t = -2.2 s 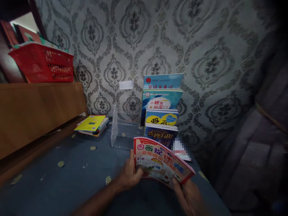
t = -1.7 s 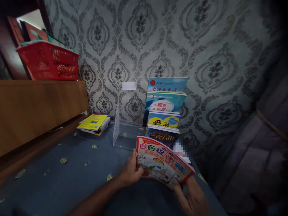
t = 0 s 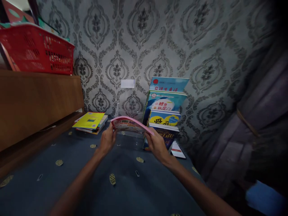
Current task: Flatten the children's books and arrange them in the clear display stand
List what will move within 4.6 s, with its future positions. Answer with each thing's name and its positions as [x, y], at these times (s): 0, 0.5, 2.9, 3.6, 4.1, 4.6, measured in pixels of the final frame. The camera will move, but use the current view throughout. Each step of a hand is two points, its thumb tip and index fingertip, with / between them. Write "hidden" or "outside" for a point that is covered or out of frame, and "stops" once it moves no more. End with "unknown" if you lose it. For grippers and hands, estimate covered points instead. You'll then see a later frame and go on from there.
red-bordered picture puzzle book: [130, 125] [133, 108] [133, 95] stops
left hand: [116, 129]/[115, 124] [114, 110]/[113, 105] [121, 100]/[123, 91] [121, 99]/[122, 92] stops
right hand: [146, 133]/[141, 131] [148, 112]/[142, 109] [149, 87]/[147, 85] [147, 81]/[147, 79] [149, 79]/[148, 80] [151, 79]/[147, 79]

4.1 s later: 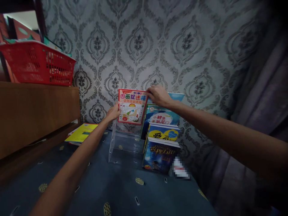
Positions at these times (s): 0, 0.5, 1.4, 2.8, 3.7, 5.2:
right hand: [146, 93]/[146, 94] [149, 93]/[145, 93] [148, 92]/[145, 93] [149, 91]/[146, 91] [131, 204]/[122, 201] [127, 201]/[119, 201]

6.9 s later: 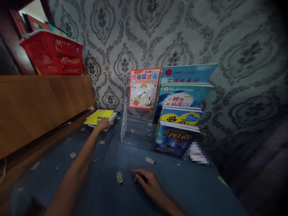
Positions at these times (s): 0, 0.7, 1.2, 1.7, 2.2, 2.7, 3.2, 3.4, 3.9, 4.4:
yellow math workbook: [99, 117] [102, 118] [103, 121] [104, 137] [113, 178] [133, 189] outside outside [190, 202] [181, 197]
left hand: [113, 123]/[109, 119] [101, 126]/[105, 123] [95, 130]/[102, 123] [101, 149]/[103, 145] [99, 150]/[100, 143] [105, 157]/[105, 150] [133, 166]/[131, 159] [141, 166]/[138, 159] [154, 171]/[156, 166] [154, 172]/[157, 165]
right hand: [135, 173]/[130, 174] [136, 174]/[130, 174] [136, 174]/[129, 173] [136, 175]/[129, 173] [136, 176]/[129, 172] [131, 193]/[128, 190] outside outside/[136, 212] outside/[158, 200] [160, 185]/[158, 169]

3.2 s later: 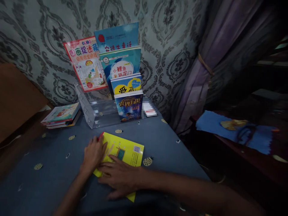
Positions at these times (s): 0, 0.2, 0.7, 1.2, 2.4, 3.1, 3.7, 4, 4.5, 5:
yellow math workbook: [122, 160] [127, 156] [130, 145] [129, 145] [129, 146] [130, 155] [129, 152] [129, 151] [129, 153] [130, 153]
left hand: [104, 143]/[102, 138] [110, 139]/[108, 135] [122, 137]/[123, 133] [122, 138]/[125, 132] [121, 138]/[120, 133] [122, 137]/[124, 132] [139, 140]/[143, 129] [139, 136]/[142, 129] [138, 133]/[139, 127] [137, 133]/[138, 128]
right hand: [107, 198]/[99, 182] [121, 184]/[109, 172] [133, 160]/[125, 154] [127, 144]/[125, 134] [141, 136]/[142, 128] [146, 150]/[147, 141] [151, 180]/[147, 166] [152, 174]/[147, 164] [149, 160]/[145, 151] [143, 141]/[138, 133]

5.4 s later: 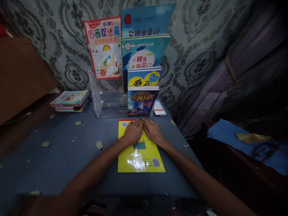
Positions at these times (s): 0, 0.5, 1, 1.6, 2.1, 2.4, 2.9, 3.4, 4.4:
left hand: [141, 128]/[142, 124] [123, 128]/[124, 123] [123, 127]/[125, 124] [123, 127]/[125, 123] [128, 127]/[130, 122] [141, 130]/[145, 125] [153, 159]/[162, 155] [127, 131]/[131, 128] [119, 126]/[122, 118]
right hand: [144, 125]/[140, 119] [143, 126]/[139, 120] [127, 128]/[124, 120] [145, 125]/[142, 119] [148, 120]/[144, 114] [148, 119]/[145, 113] [145, 122]/[143, 116] [145, 125]/[141, 119] [117, 175]/[108, 165]

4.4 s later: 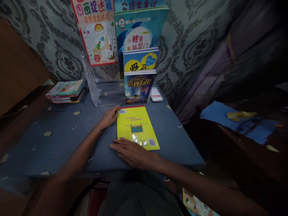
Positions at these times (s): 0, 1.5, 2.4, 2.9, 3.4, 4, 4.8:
yellow math workbook: [136, 128] [136, 130] [143, 150] [138, 108] [137, 123] [141, 127] [141, 128]
left hand: [118, 113]/[121, 106] [133, 158]/[129, 133] [124, 171]/[131, 155] [122, 115]/[121, 109] [124, 121]/[118, 112] [127, 125]/[125, 120] [124, 113]/[125, 108]
right hand: [118, 154]/[109, 147] [145, 155]/[141, 139] [165, 167]/[158, 154] [152, 120]/[146, 120] [151, 125]/[153, 131] [153, 127]/[156, 132] [127, 117]/[121, 110]

